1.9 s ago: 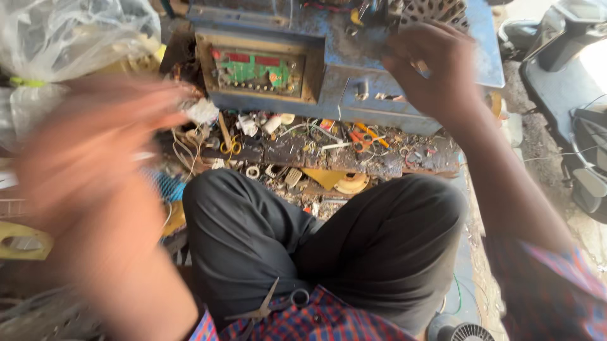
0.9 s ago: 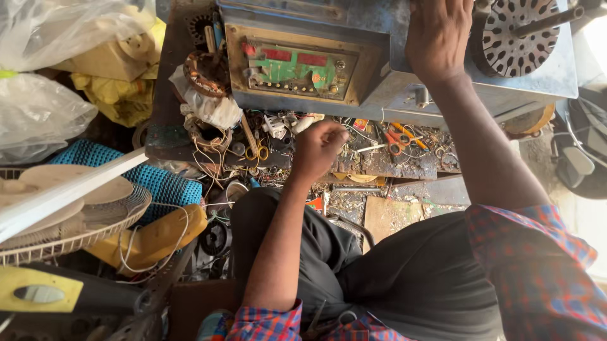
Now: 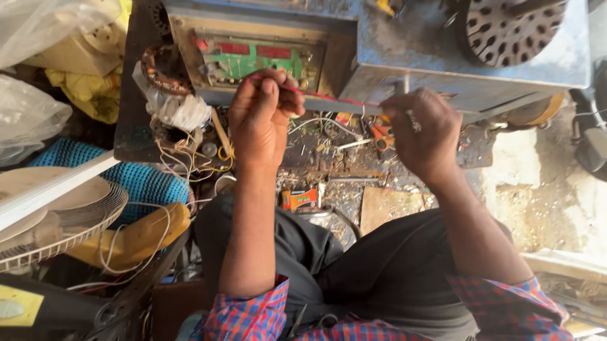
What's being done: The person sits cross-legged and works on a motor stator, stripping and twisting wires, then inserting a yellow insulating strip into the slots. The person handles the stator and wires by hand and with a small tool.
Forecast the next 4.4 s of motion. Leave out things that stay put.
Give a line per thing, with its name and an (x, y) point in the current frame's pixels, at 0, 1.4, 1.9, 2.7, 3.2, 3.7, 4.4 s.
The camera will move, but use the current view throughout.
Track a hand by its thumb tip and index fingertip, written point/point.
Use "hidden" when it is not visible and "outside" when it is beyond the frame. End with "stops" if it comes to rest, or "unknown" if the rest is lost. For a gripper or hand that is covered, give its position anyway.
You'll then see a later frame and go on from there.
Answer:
red, blue and black wire bundle: (332, 99) (375, 119) (387, 114) (421, 106) (394, 150) (368, 143) (362, 125)
left hand: (267, 84)/(275, 76) (371, 126)/(371, 121) (372, 125)/(372, 124) (393, 25)/(388, 15) (377, 148)/(384, 138) (306, 92)/(304, 87) (343, 136)/(343, 114)
right hand: (389, 105)/(391, 105) (382, 123)/(386, 118) (422, 97)/(420, 95) (440, 86)/(436, 83) (410, 103)/(394, 105) (458, 75)/(426, 82) (401, 90)/(386, 105)

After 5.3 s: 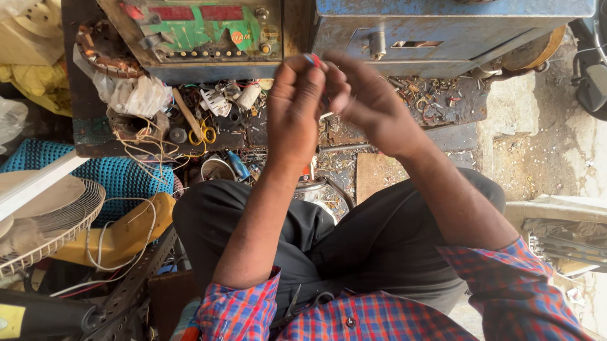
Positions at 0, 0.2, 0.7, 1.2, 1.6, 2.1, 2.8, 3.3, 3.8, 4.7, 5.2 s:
red, blue and black wire bundle: (316, 64) (299, 95) (326, 94) (314, 86) (305, 87) (304, 86) (299, 85) (311, 92) (307, 94) (322, 90) (313, 97)
orange-handled scissors: hidden hidden hidden hidden (357, 97) (354, 112) (335, 128) (338, 122) (339, 122) (354, 105) (351, 103)
left hand: (316, 74)/(321, 68) (263, 56)/(267, 57) (330, 97)/(325, 89) (322, 87)/(318, 81) (314, 90)/(308, 89) (314, 93)/(305, 95) (307, 88)/(307, 89) (321, 100)/(318, 99) (319, 96)/(316, 93) (325, 101)/(330, 98) (302, 74)/(301, 57)
right hand: (333, 103)/(326, 59) (320, 118)/(317, 119) (345, 94)/(345, 81) (358, 103)/(352, 98) (363, 105)/(358, 87) (359, 130)/(357, 100) (340, 151)/(331, 120) (339, 141)/(330, 112) (339, 140)/(330, 115) (344, 103)/(347, 78) (354, 90)/(355, 70)

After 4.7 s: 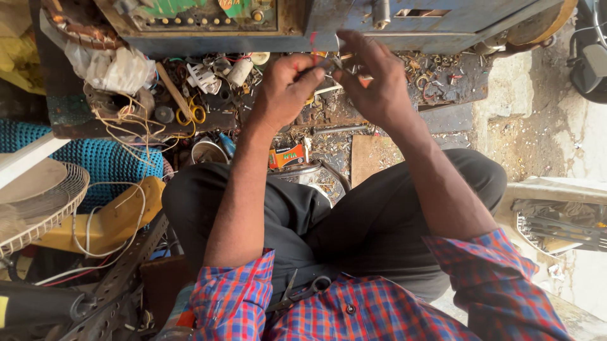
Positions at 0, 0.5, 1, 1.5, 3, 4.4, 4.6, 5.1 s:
red, blue and black wire bundle: (318, 60) (308, 67) (311, 67) (342, 53) (364, 74) (383, 89) (388, 78) (394, 78)
orange-handled scissors: (353, 76) (351, 73) (364, 63) hidden (403, 101) stops
left hand: (322, 73)/(327, 69) (295, 41)/(294, 21) (250, 11)/outside (326, 58)/(334, 51) (352, 87)/(353, 78) outside outside (324, 43)/(321, 30)
right hand: (343, 75)/(346, 45) (353, 59)/(354, 36) (328, 78)/(330, 82) (357, 63)/(356, 63) (385, 76)/(368, 76) (397, 90)/(394, 86) (402, 81)/(404, 77) (413, 72)/(405, 66)

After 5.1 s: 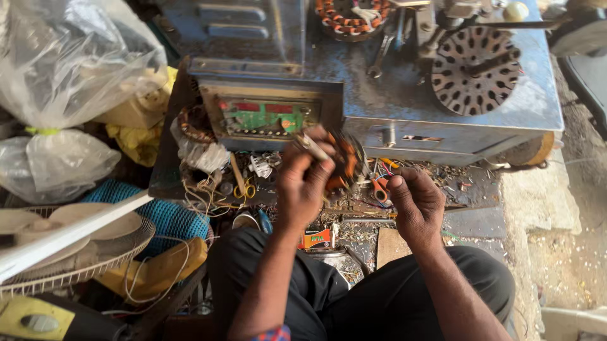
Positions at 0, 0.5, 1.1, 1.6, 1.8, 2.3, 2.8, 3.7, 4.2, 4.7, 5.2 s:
red, blue and black wire bundle: (384, 185) (386, 178) hidden hidden hidden (370, 181) (351, 184) (338, 185) (337, 190) (339, 196) (341, 197)
copper-wound stator with steel shaft: (340, 163) (334, 181) (367, 201) (353, 213) (365, 201) (311, 185) (318, 186) (312, 193) (312, 193) (315, 197) (318, 199)
left hand: (331, 161)/(329, 154) (311, 173)/(320, 166) (360, 206)/(353, 178) (322, 166)/(335, 158) (342, 198)/(347, 172) (283, 160)/(317, 153) (308, 169)/(312, 156) (329, 190)/(312, 174) (329, 191)/(311, 173) (331, 191)/(312, 175) (319, 187)/(316, 180)
right hand: (397, 181)/(392, 177) (393, 172)/(387, 176) (384, 185)/(363, 175) (369, 192)/(344, 181) (373, 187)/(351, 179) (382, 173)/(375, 180) (361, 191)/(363, 190) (349, 190)/(350, 182) (349, 196)/(347, 188) (345, 197)/(339, 194) (348, 202)/(343, 198)

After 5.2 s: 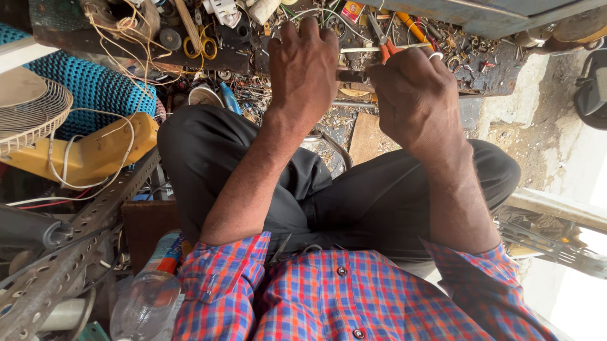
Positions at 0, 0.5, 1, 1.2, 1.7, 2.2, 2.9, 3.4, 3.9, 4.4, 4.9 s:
red, blue and black wire bundle: (369, 75) (369, 78) (373, 78) (369, 77) (364, 70) (365, 71) outside (299, 80) (319, 94) (348, 98) (353, 101)
copper-wound stator with steel shaft: (320, 74) (311, 71) (317, 72) (313, 71) (313, 72) (327, 86) (340, 82) (370, 93) (379, 89) (379, 86) (409, 70)
left hand: (324, 56)/(320, 44) (324, 75)/(313, 36) (330, 77)/(324, 44) (325, 77)/(316, 38) (329, 77)/(319, 33) (357, 83)/(332, 58) (366, 66)/(354, 44) (388, 113)/(387, 21) (390, 81)/(375, 55) (415, 66)/(409, 37) (397, 32)/(403, 20)
right hand: (376, 83)/(370, 77) (380, 85)/(392, 65) (360, 94)/(373, 65) (379, 94)/(388, 59) (389, 61)/(386, 67) (383, 67)/(373, 65) (449, 35)/outside (440, 38)/(363, 34) (455, 40)/(365, 38) (441, 38)/(371, 41) (461, 29)/(390, 19)

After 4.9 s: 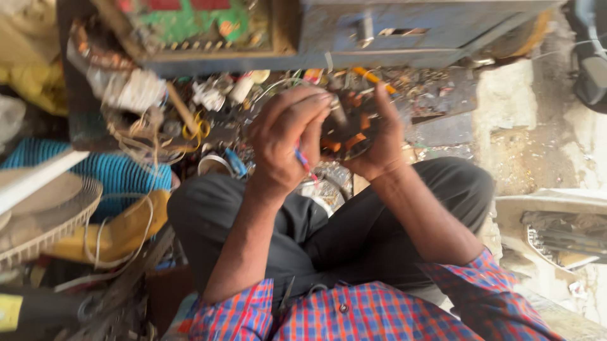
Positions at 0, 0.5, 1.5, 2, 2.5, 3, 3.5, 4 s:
red, blue and black wire bundle: (302, 159) (274, 99) outside hidden hidden hidden hidden (459, 223)
copper-wound stator with steel shaft: (348, 125) (339, 101) outside (322, 52) (320, 133) (318, 183) (328, 226) (389, 252)
left hand: (323, 105)/(322, 98) (327, 63)/(328, 48) outside unknown
right hand: (385, 86)/(330, 88) (405, 76)/(332, 74) (340, 101)/(328, 95) (349, 102)/(339, 102) (373, 101)/(379, 61) (314, 247)/(311, 153) (327, 272)/(303, 209) (364, 289)/(390, 246)

